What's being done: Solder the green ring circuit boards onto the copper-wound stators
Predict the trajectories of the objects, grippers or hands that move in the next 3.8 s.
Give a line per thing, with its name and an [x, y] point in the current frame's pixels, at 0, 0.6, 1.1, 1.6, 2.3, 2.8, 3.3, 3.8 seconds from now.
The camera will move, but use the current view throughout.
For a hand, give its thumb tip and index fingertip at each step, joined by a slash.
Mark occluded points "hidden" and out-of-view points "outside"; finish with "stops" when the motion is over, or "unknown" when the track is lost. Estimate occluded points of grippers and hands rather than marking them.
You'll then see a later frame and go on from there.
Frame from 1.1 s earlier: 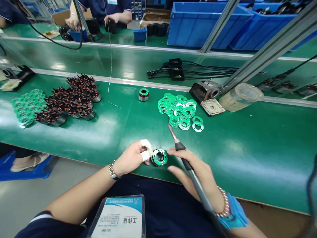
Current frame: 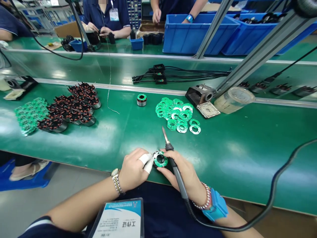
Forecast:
soldering iron: [172, 157] [176, 157] [174, 158] [176, 154] [176, 160] [192, 144] [244, 124] [250, 122]
stator with green ring board: [160, 160] [162, 162] [162, 162] [159, 158] [161, 161] [146, 130] [147, 94] [165, 75]
stator with green ring board: [142, 100] [142, 100] [142, 100] [142, 100] [142, 100] [142, 100] [148, 88] hidden
left hand: [151, 160]/[153, 160] [149, 163]/[154, 155] [153, 160]/[154, 158] [150, 163]/[152, 154] [151, 160]/[156, 158] [149, 136]/[144, 112] [148, 102]/[152, 82] [165, 81]/[169, 68]
right hand: [161, 165]/[162, 155] [164, 166]/[165, 153] [164, 167]/[165, 157] [164, 163]/[165, 151] [164, 167]/[165, 156] [173, 151]/[179, 138] [221, 125]/[231, 117] [230, 124]/[235, 118]

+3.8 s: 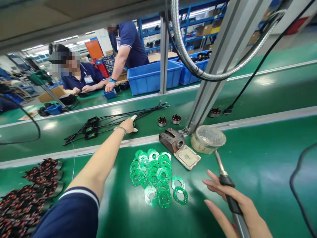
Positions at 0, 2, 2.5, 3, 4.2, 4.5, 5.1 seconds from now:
soldering iron: [230, 193] hidden hidden [244, 201] [189, 213] outside outside
stator with green ring board: [134, 124] outside stops
copper-wound stator: hidden [172, 120] [166, 122] [160, 123] outside outside outside
copper-wound stator: hidden [190, 117] [190, 117] [171, 118] [53, 223] stops
green ring circuit board: hidden hidden hidden hidden [173, 195] [168, 227] outside
left hand: [137, 129]/[136, 116] [142, 127]/[144, 125] [165, 119]/[173, 116] [160, 121]/[165, 119] outside outside outside

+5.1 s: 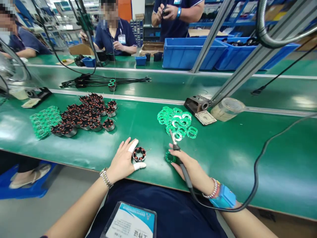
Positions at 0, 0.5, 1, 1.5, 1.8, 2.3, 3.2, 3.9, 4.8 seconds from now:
soldering iron: [179, 157] [176, 158] [180, 159] [192, 166] [199, 168] [194, 170] [194, 171] [202, 164] [190, 154]
copper-wound stator: [139, 155] [141, 157] [155, 166] [153, 164] [155, 162] [156, 164] [156, 164] [155, 163] [161, 161]
green ring circuit board: [170, 157] [169, 160] [169, 160] [169, 160] [169, 160] [169, 160] [169, 160] [169, 160] [176, 156]
left hand: [144, 162]/[140, 140] [146, 165]/[143, 148] [158, 174]/[161, 157] [156, 171]/[155, 155] [160, 172]/[157, 154] [160, 172]/[158, 156] [160, 172]/[158, 155] [160, 172]/[156, 155] [164, 172]/[163, 152]
right hand: [176, 160]/[171, 151] [171, 164]/[166, 155] [171, 162]/[171, 152] [182, 165]/[180, 162] [193, 167]/[188, 162] [189, 168]/[185, 166] [189, 169]/[184, 168] [193, 166]/[188, 159] [176, 159]/[179, 147]

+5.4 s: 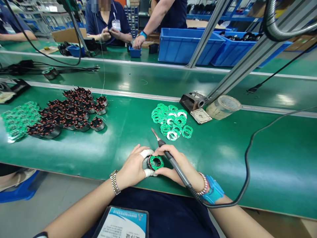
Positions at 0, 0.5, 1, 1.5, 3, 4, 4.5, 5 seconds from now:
soldering iron: [168, 154] [167, 157] [168, 157] [167, 159] [186, 183] [172, 165] [166, 164] [165, 162]
copper-wound stator: [154, 164] [154, 163] [155, 163] [156, 165] [158, 168] [159, 168] [154, 168] [154, 167]
left hand: [156, 172]/[155, 153] [156, 171]/[155, 153] [148, 169]/[150, 149] [149, 158]/[155, 155] [154, 160]/[151, 163] [152, 176]/[157, 174] [156, 168]/[150, 169] [154, 163]/[150, 168]
right hand: [154, 171]/[158, 150] [155, 168]/[156, 155] [155, 169]/[157, 154] [155, 173]/[156, 157] [183, 182]/[175, 176] [163, 171]/[161, 161] [159, 166]/[156, 164] [158, 163]/[155, 159]

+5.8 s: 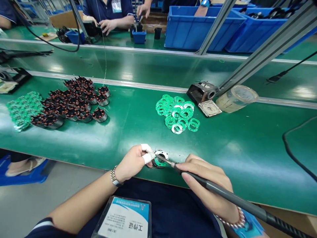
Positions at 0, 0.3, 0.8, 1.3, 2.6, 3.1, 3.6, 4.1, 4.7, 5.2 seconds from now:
soldering iron: [191, 175] [195, 173] [171, 158] [178, 156] [190, 177] [189, 180] [272, 135] [194, 154] [172, 157] [172, 158]
left hand: [155, 155]/[153, 157] [155, 155]/[153, 158] [148, 153]/[150, 153] [161, 161]/[155, 160] [154, 154]/[151, 155] [154, 153]/[151, 155] [157, 153]/[152, 157] [156, 156]/[154, 152] [153, 159]/[153, 153] [150, 157]/[150, 158]
right hand: [184, 170]/[174, 169] [189, 170]/[180, 166] [165, 163]/[158, 154] [164, 161]/[163, 151] [186, 175]/[176, 170] [183, 176]/[173, 172] [250, 121]/[247, 114] [176, 162]/[180, 147] [159, 166]/[160, 152] [159, 165]/[161, 152]

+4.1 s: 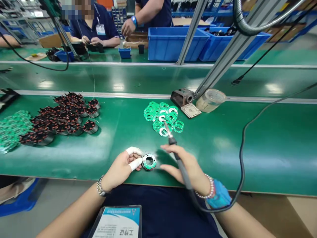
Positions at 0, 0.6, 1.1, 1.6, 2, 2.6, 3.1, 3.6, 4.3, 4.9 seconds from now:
soldering iron: [176, 153] [159, 158] [160, 159] [162, 152] [166, 157] [162, 156] [164, 158] [165, 160] [187, 131] [164, 158]
copper-wound stator: [149, 163] [148, 163] [149, 162] [149, 159] [152, 161] [149, 159] [151, 161] [152, 159] [134, 113] [131, 113]
copper-wound stator: [90, 127] [90, 127] [90, 127] [90, 127] [90, 127] [90, 127] [90, 127] [90, 127] [90, 127] [109, 141]
green ring circuit board: [149, 161] [149, 161] [150, 161] [150, 158] [152, 159] [149, 158] [151, 160] [152, 157] [133, 111] [130, 109]
green ring circuit board: [179, 128] [179, 128] [179, 128] [179, 128] [179, 128] [179, 128] [179, 128] [179, 128] [181, 127] [154, 161]
left hand: [145, 159]/[144, 156] [143, 162]/[143, 157] [141, 161]/[141, 162] [141, 167]/[143, 157] [141, 161]/[146, 157] [144, 168]/[148, 157] [139, 164]/[146, 161] [143, 167]/[149, 159] [134, 123]/[128, 107] [122, 142]/[116, 145]
right hand: [163, 162]/[164, 148] [149, 168]/[149, 154] [149, 168]/[149, 155] [153, 164]/[152, 150] [155, 165]/[155, 153] [153, 164]/[153, 153] [154, 166]/[153, 156] [154, 164]/[154, 155] [177, 129]/[177, 122] [158, 163]/[154, 157]

